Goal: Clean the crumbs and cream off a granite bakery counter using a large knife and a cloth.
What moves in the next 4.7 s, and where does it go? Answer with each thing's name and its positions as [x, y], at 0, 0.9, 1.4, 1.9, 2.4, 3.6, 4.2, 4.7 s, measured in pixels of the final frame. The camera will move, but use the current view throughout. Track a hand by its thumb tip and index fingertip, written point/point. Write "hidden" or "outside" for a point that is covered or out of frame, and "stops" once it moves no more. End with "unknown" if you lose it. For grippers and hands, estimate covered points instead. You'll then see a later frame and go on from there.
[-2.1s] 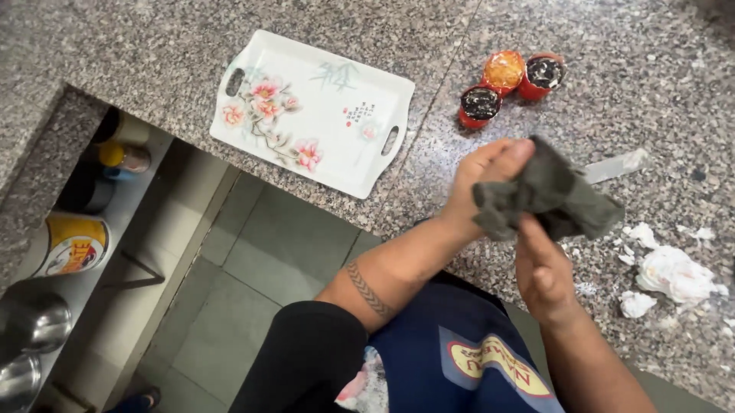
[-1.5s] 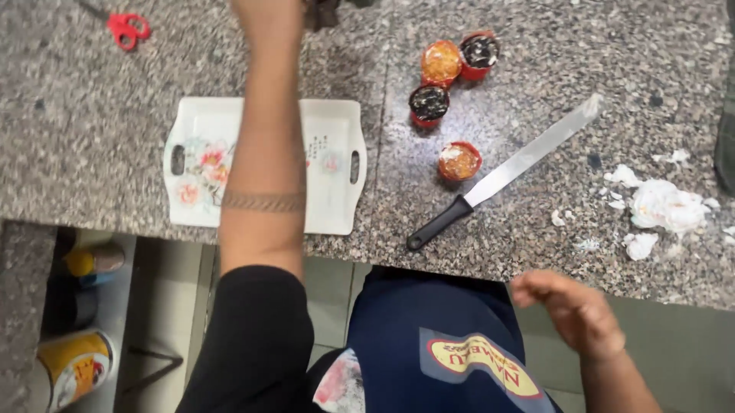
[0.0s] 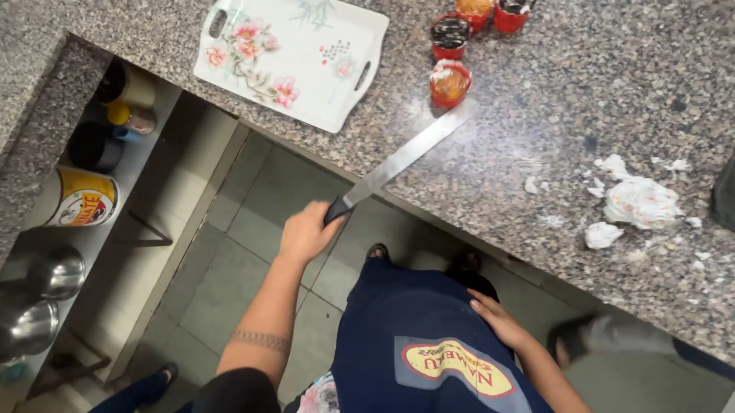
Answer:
long palette knife with black handle: [393, 166] [275, 222] [268, 188] [259, 144] [557, 235] [717, 262] [630, 338] [615, 216]
clump of white cream: [640, 202] [640, 202] [640, 202] [640, 202] [640, 202] [690, 178] [637, 169] [614, 146]
golden cupcake in red cup: [450, 84] hidden hidden [478, 57] stops
left hand: [342, 220]/[331, 210] [318, 239]/[333, 241] [360, 272]/[385, 270] [325, 280]/[333, 287] [335, 266]/[330, 258] [453, 162]/[453, 143] [448, 164]/[449, 142] [448, 166]/[450, 145]
right hand: [475, 302]/[470, 291] [371, 177]/[352, 185] [365, 144]/[362, 158] [362, 201]/[357, 191] [546, 277]/[556, 266] [656, 312]/[680, 290] [600, 363]/[632, 349] [574, 278]/[610, 257]

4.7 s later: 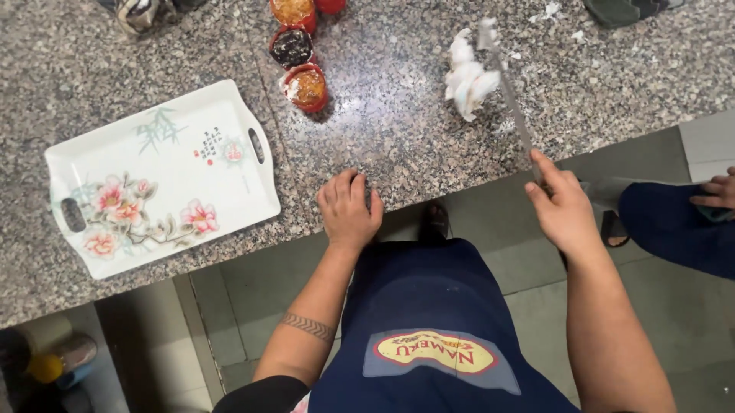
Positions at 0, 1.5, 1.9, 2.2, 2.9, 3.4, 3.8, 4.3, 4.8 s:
long palette knife with black handle: [526, 140] [511, 119] [521, 132] [498, 143] [522, 140] [492, 182] [509, 148] [559, 139] [492, 152]
clump of white cream: [469, 80] [447, 88] [449, 90] [451, 87] [454, 86] [447, 95] [449, 69] [445, 71] [429, 90]
right hand: [527, 185]/[535, 151] [534, 173]/[524, 135] [539, 174]/[528, 133] [514, 182]/[503, 145] [549, 186]/[538, 150] [499, 221]/[511, 184] [519, 185]/[518, 152] [569, 168]/[575, 133] [494, 171]/[501, 139]

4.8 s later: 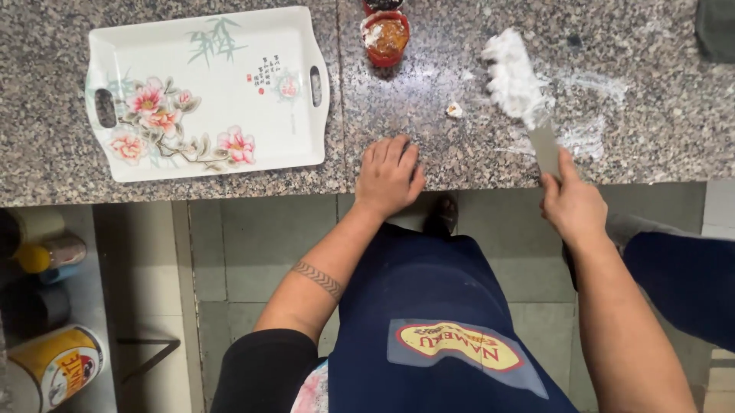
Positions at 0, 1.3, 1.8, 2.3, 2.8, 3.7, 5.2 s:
long palette knife with black handle: [548, 158] [511, 169] [626, 177] [618, 157] [579, 261] [540, 235] [624, 211]
clump of white cream: [512, 76] [515, 94] [623, 82] [613, 77] stops
left hand: [420, 168]/[414, 146] [403, 167]/[402, 148] stops
right hand: [544, 178]/[561, 147] [504, 215]/[512, 181] [606, 204]/[641, 172] [572, 203]/[615, 184] [564, 300]/[586, 277] [537, 250]/[534, 267] [619, 260]/[649, 231]

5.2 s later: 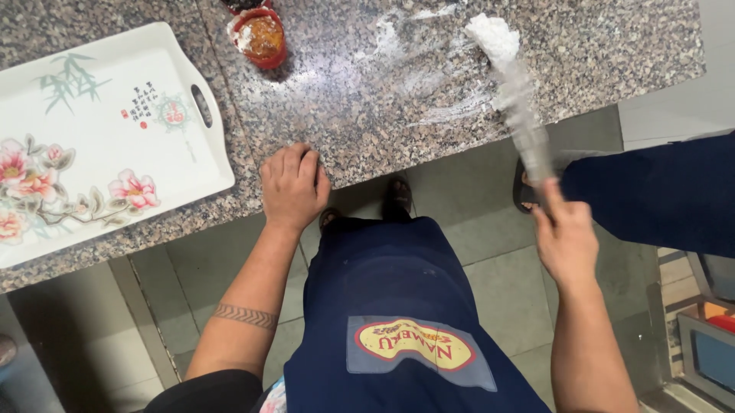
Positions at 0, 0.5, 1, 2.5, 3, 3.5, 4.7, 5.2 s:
long palette knife with black handle: [539, 164] [553, 188] [543, 125] [553, 145] [516, 154] [526, 112] [487, 121] [489, 162]
clump of white cream: [494, 38] [494, 38] [494, 38] [494, 38] [466, 43] outside [447, 22] [449, 60]
right hand: [544, 211]/[562, 177] [550, 209]/[566, 181] [528, 179]/[546, 143] [524, 197]/[532, 172] [512, 181]/[531, 150] [511, 174]/[528, 136] [486, 141]/[507, 108] [483, 201]/[481, 170]

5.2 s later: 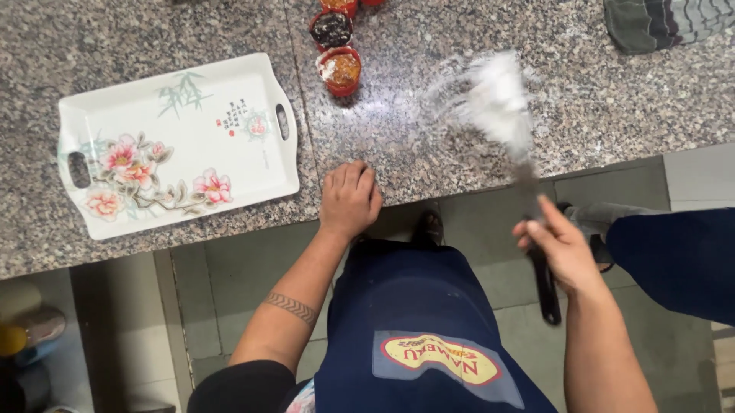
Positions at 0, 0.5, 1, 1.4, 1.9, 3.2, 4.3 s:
long palette knife with black handle: [528, 193] [598, 223] [536, 194] [546, 200] [514, 176] [455, 207] [498, 202]
clump of white cream: [497, 98] [513, 108] [525, 94] [470, 81] [460, 81] [395, 127] [485, 106]
right hand: [522, 229]/[519, 200] [587, 240]/[597, 209] [538, 229]/[537, 200] [552, 235]/[555, 210] [518, 196]/[526, 169] [461, 224]/[458, 202] [497, 214]/[513, 188]

